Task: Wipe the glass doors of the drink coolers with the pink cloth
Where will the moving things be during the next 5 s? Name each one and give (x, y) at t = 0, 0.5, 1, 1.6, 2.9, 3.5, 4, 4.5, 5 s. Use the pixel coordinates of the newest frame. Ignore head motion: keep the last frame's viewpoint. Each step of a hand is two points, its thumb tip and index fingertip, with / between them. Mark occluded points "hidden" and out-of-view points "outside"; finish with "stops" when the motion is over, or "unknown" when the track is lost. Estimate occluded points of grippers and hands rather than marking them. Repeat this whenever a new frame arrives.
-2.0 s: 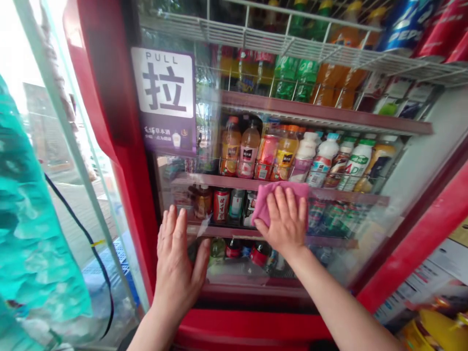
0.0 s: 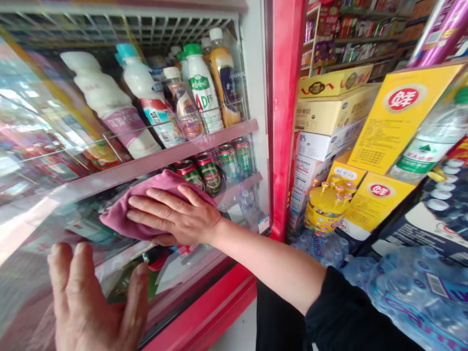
pink cloth: (155, 206) (214, 171) (244, 158) (249, 168) (7, 283) outside outside outside (57, 294)
right hand: (151, 239)/(124, 216) (201, 202)/(193, 169) (225, 184)/(230, 150) (235, 176)/(261, 156) outside outside outside outside (175, 295)/(164, 270)

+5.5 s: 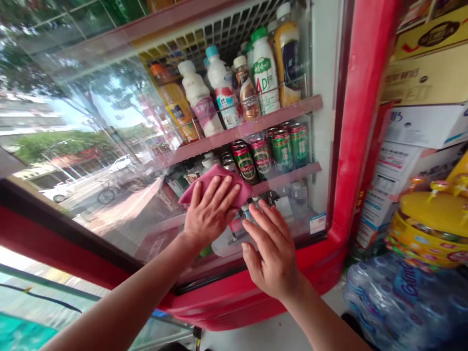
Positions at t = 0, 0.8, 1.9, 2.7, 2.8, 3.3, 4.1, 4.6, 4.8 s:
pink cloth: (215, 187) (269, 162) (313, 147) (284, 177) (270, 165) (213, 178) (199, 199) (124, 157) (85, 136)
left hand: (236, 210)/(239, 187) (282, 187)/(298, 163) (325, 176)/(341, 147) (293, 198)/(311, 180) (280, 192)/(297, 169) (237, 199)/(233, 173) (200, 234)/(201, 204) (131, 260)/(96, 238) (118, 253)/(79, 231)
right hand: (248, 244)/(244, 224) (275, 228)/(274, 207) (313, 222)/(312, 204) (284, 228)/(280, 213) (281, 229)/(276, 216) (262, 234)/(257, 222) (206, 219)/(204, 201) (145, 173)/(94, 156) (101, 167)/(47, 133)

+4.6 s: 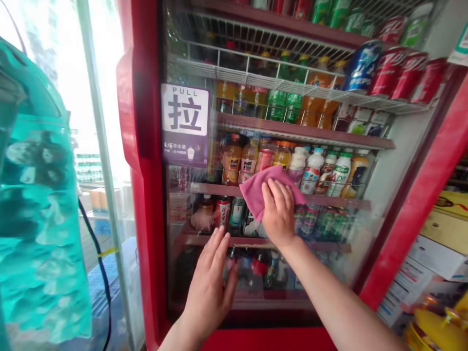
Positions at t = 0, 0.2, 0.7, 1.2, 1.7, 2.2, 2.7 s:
pink cloth: (271, 191) (263, 172) (247, 181) (239, 199) (242, 129) (227, 201) (240, 172)
left hand: (230, 268)/(230, 238) (227, 257)/(223, 227) (213, 256)/(205, 225) (212, 259)/(200, 227) (215, 254)/(203, 222) (215, 251)/(203, 221) (205, 255)/(193, 225)
right hand: (267, 203)/(262, 185) (246, 188)/(248, 163) (237, 197)/(231, 175) (227, 218)/(219, 196) (221, 149)/(224, 110) (216, 222)/(203, 201) (219, 191)/(218, 159)

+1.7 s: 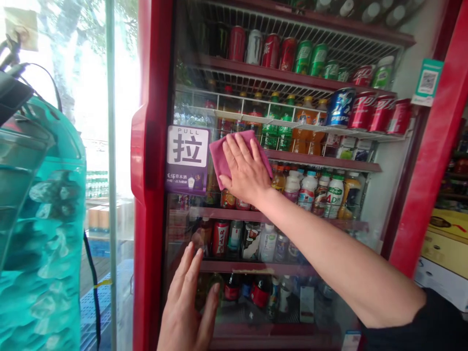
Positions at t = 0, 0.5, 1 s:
pink cloth: (238, 159) (225, 226) (237, 197)
left hand: (212, 285)/(201, 251) (213, 281)/(201, 249) (202, 285)/(191, 254)
right hand: (220, 177)/(222, 144) (214, 247)/(202, 226) (218, 216)/(216, 186)

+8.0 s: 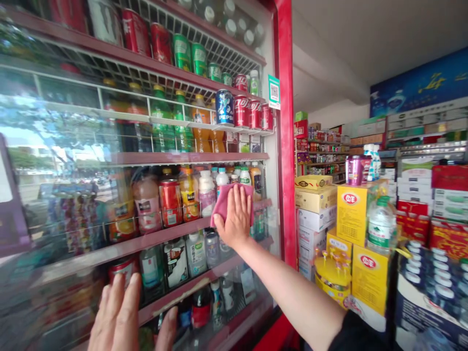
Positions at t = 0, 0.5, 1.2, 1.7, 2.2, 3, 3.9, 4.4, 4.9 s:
pink cloth: (232, 204) (259, 201) (210, 215) (134, 248) (209, 247) (151, 299) (180, 268) (104, 266) outside
right hand: (215, 215)/(230, 190) (244, 215)/(251, 191) (187, 231)/(210, 199) (144, 286)/(158, 292) (192, 276)/(197, 245) (113, 347)/(130, 296) (160, 304)/(151, 277) (62, 314)/(61, 265) outside

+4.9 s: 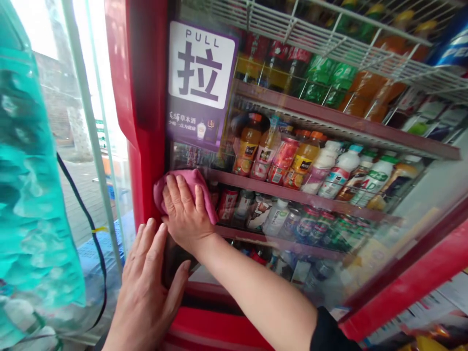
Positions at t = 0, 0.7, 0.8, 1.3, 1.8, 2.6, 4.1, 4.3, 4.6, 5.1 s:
pink cloth: (184, 195) (248, 226) (232, 226) (196, 227) (258, 233) (287, 234) (372, 220) (393, 228) (409, 242) (350, 238)
left hand: (185, 262)/(167, 226) (190, 279)/(176, 245) (188, 281)/(174, 245) (198, 280)/(176, 237) (246, 278)/(239, 237) (257, 274)/(250, 233) unknown
right hand: (164, 213)/(158, 189) (228, 241)/(229, 220) (214, 241)/(212, 219) (191, 240)/(172, 223) (244, 249)/(244, 227) (260, 234)/(283, 217) (346, 227)/(364, 205) (361, 229)/(382, 208) (379, 241)/(406, 224) (325, 233)/(360, 229)

